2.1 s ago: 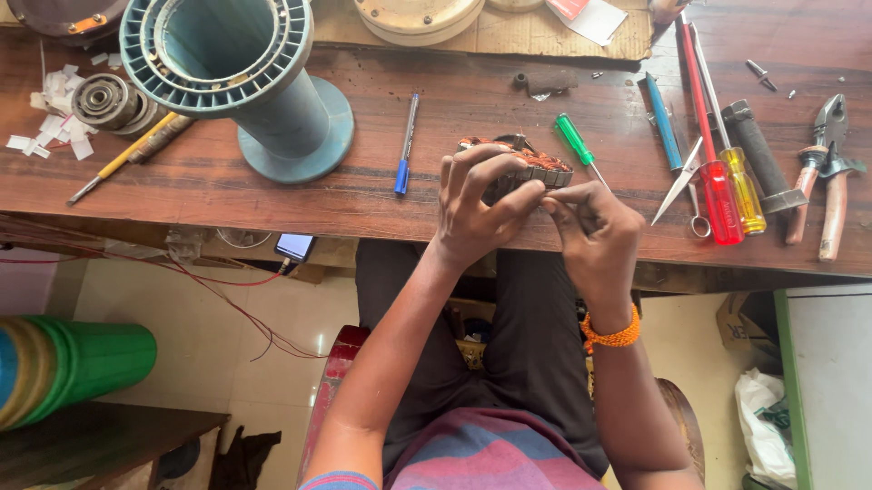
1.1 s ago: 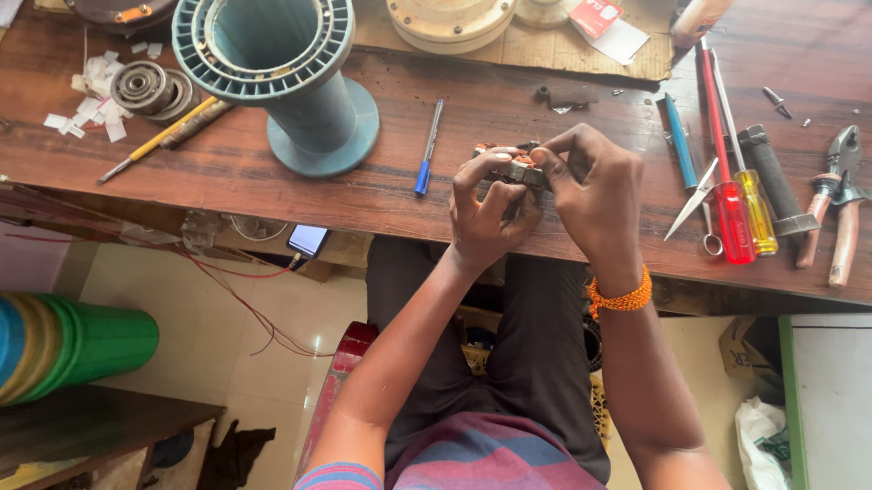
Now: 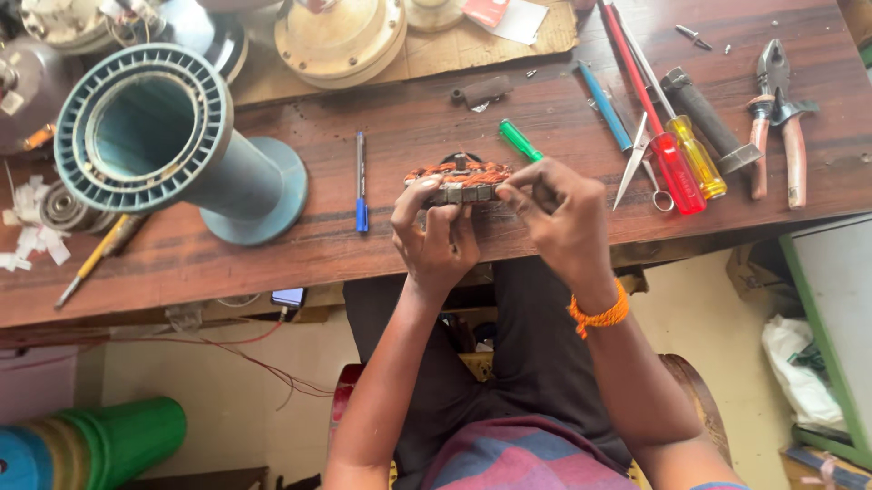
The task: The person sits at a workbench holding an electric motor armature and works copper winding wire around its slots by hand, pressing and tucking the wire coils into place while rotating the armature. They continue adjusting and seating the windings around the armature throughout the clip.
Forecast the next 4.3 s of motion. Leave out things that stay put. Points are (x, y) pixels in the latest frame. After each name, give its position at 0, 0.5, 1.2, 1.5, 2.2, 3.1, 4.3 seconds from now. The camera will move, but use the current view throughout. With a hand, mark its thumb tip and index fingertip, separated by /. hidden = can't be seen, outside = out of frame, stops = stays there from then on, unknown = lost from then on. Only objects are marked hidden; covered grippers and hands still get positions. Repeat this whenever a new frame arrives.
copper-wound motor armature: (459, 182) (475, 174) (449, 118) (449, 118) (449, 118) (449, 118) (470, 120)
smartphone with lit screen: (287, 295) (287, 295) (271, 265) hidden hidden hidden (264, 232)
left hand: (465, 202)/(454, 214) (475, 204)/(473, 199) (286, 255)/(247, 236) (287, 225)/(240, 190) (275, 186)/(224, 159) (265, 173)/(220, 147) (472, 168)/(498, 132)
right hand: (505, 189)/(514, 187) (510, 197)/(514, 198) (511, 164)/(522, 172) (492, 165)/(499, 166) (487, 168)/(491, 164) (483, 161)/(487, 153) (501, 162)/(507, 160)

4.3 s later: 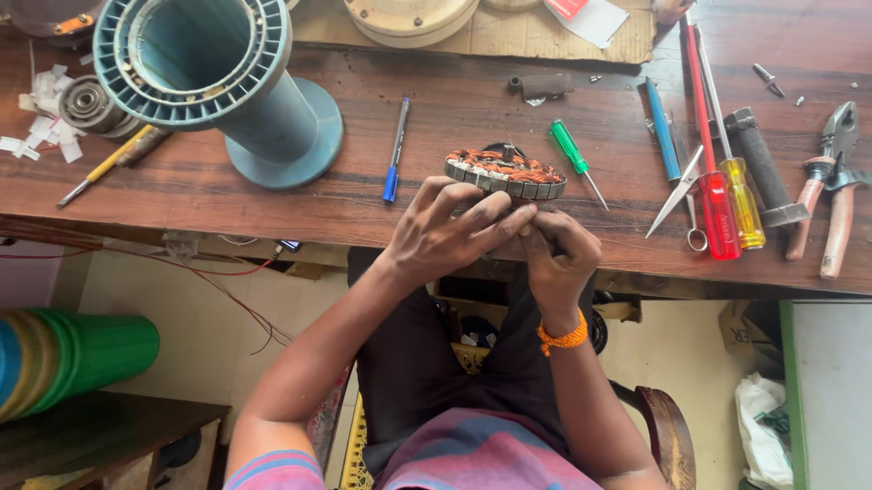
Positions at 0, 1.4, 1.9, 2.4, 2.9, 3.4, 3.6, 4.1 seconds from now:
left hand: (496, 227)/(529, 204) (498, 197)/(483, 199) (510, 203)/(524, 146) (508, 205)/(535, 168) (505, 218)/(514, 215) (501, 196)/(483, 197) stops
right hand: (523, 222)/(530, 221) (515, 142)/(522, 134) (561, 171)/(565, 167) (527, 221)/(535, 213) (518, 233)/(525, 234) (523, 169)/(530, 165) (518, 160)/(517, 150) (521, 160)/(522, 154)

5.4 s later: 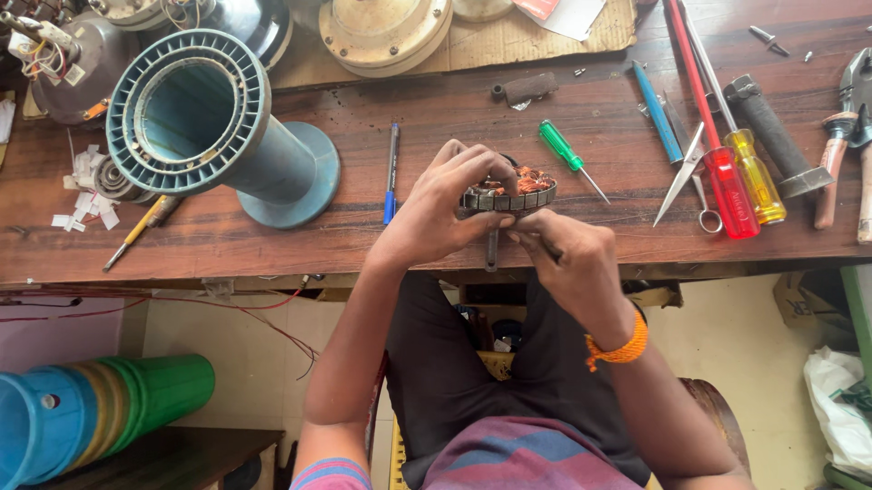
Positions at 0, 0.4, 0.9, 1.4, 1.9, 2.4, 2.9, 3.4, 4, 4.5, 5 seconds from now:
left hand: (505, 226)/(506, 188) (511, 224)/(506, 223) (497, 210)/(481, 216) (515, 218)/(516, 186) (516, 214)/(521, 179) (516, 215)/(517, 186) (511, 220)/(511, 207) (499, 230)/(507, 217) (495, 216)/(480, 217) (495, 217)/(481, 221) (508, 214)/(496, 209)
right hand: (516, 232)/(519, 220) (515, 247)/(517, 242) (509, 178)/(518, 174) (535, 161)/(532, 154) (543, 218)/(546, 205) (544, 221)/(540, 207) (549, 226)/(541, 216) (514, 232)/(514, 228) (516, 207)/(521, 201) (508, 183)/(511, 177) (510, 149)/(508, 147)

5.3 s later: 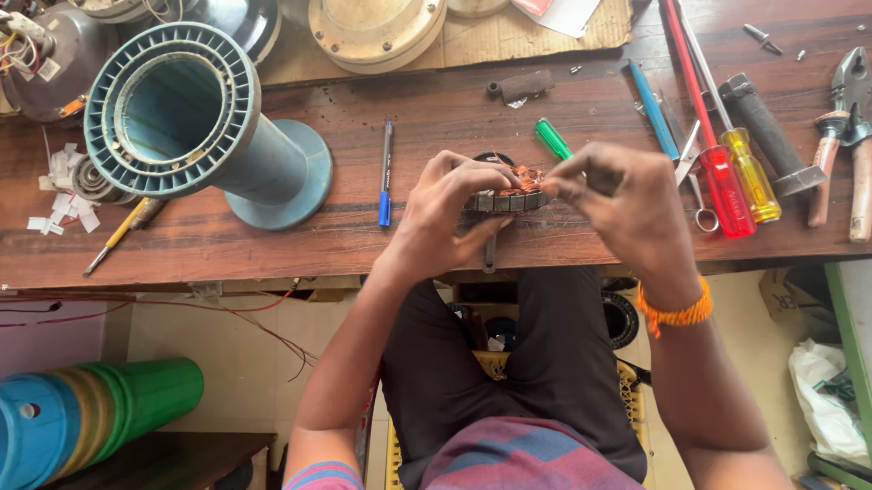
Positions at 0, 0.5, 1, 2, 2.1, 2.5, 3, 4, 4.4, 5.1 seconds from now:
left hand: (508, 221)/(503, 181) (506, 226)/(502, 180) (485, 233)/(502, 222) (495, 215)/(477, 222) (494, 217)/(478, 225) (493, 210)/(477, 220) (509, 220)/(499, 179) (503, 224)/(484, 231) (506, 227)/(493, 235) (502, 222)/(488, 225)
right hand: (547, 182)/(549, 172) (534, 228)/(531, 214) (502, 243)/(506, 242) (508, 181)/(513, 175) (509, 181)/(513, 176) (502, 170)/(503, 161) (540, 193)/(544, 181) (513, 258)/(518, 250) (509, 269)/(513, 259) (510, 174)/(512, 167)

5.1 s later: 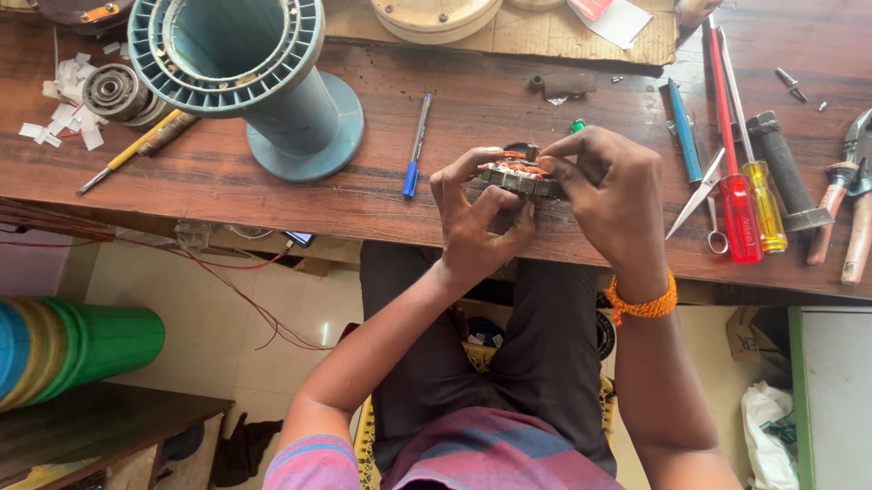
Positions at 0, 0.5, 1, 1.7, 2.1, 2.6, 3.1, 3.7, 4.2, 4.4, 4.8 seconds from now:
copper-wound motor armature: (518, 176) (533, 172) (534, 176) (527, 186) (522, 187) (527, 185) (529, 181) (530, 183) (538, 149) stops
left hand: (528, 207)/(515, 206) (541, 204)/(569, 175) (538, 204)/(578, 156) (524, 217)/(503, 221) (511, 215)/(500, 215) (535, 218)/(551, 176) (534, 207)/(551, 176) (524, 205)/(552, 172) (528, 195)/(547, 186) (532, 199)/(557, 195) (538, 185)/(528, 186)
right hand: (548, 159)/(552, 152) (591, 163)/(594, 156) (568, 223)/(572, 210) (553, 238)/(558, 233) (544, 181)/(551, 178) (575, 156)/(578, 150) (574, 215)/(581, 205) (531, 221)/(534, 221) (545, 224)/(546, 212) (554, 230)/(552, 219) (574, 175)/(580, 173)

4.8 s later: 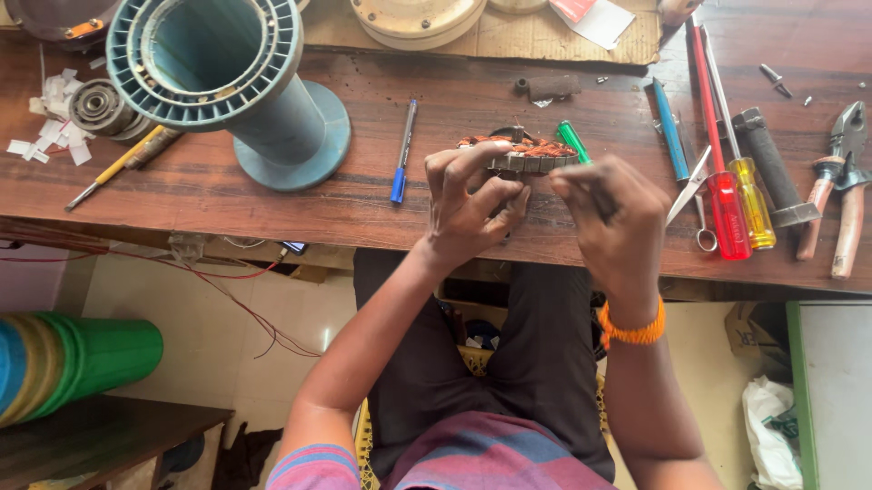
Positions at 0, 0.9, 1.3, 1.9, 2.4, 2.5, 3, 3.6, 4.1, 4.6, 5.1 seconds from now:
left hand: (523, 189)/(514, 190) (534, 181)/(551, 121) (528, 192)/(548, 170) (517, 182)/(504, 181) (528, 185)/(519, 180) (549, 197)/(535, 159) (532, 190)/(543, 127) (519, 199)/(539, 182) (512, 190)/(498, 194) (535, 190)/(529, 170) (530, 185)/(546, 138)
right hand: (558, 178)/(564, 177) (580, 169)/(584, 161) (535, 201)/(542, 195) (546, 173)/(553, 169) (536, 119)/(536, 111) (540, 117)/(540, 110) (560, 183)/(567, 175) (521, 212)/(530, 210) (548, 175)/(556, 171) (548, 123)/(547, 116) (558, 184)/(564, 173)

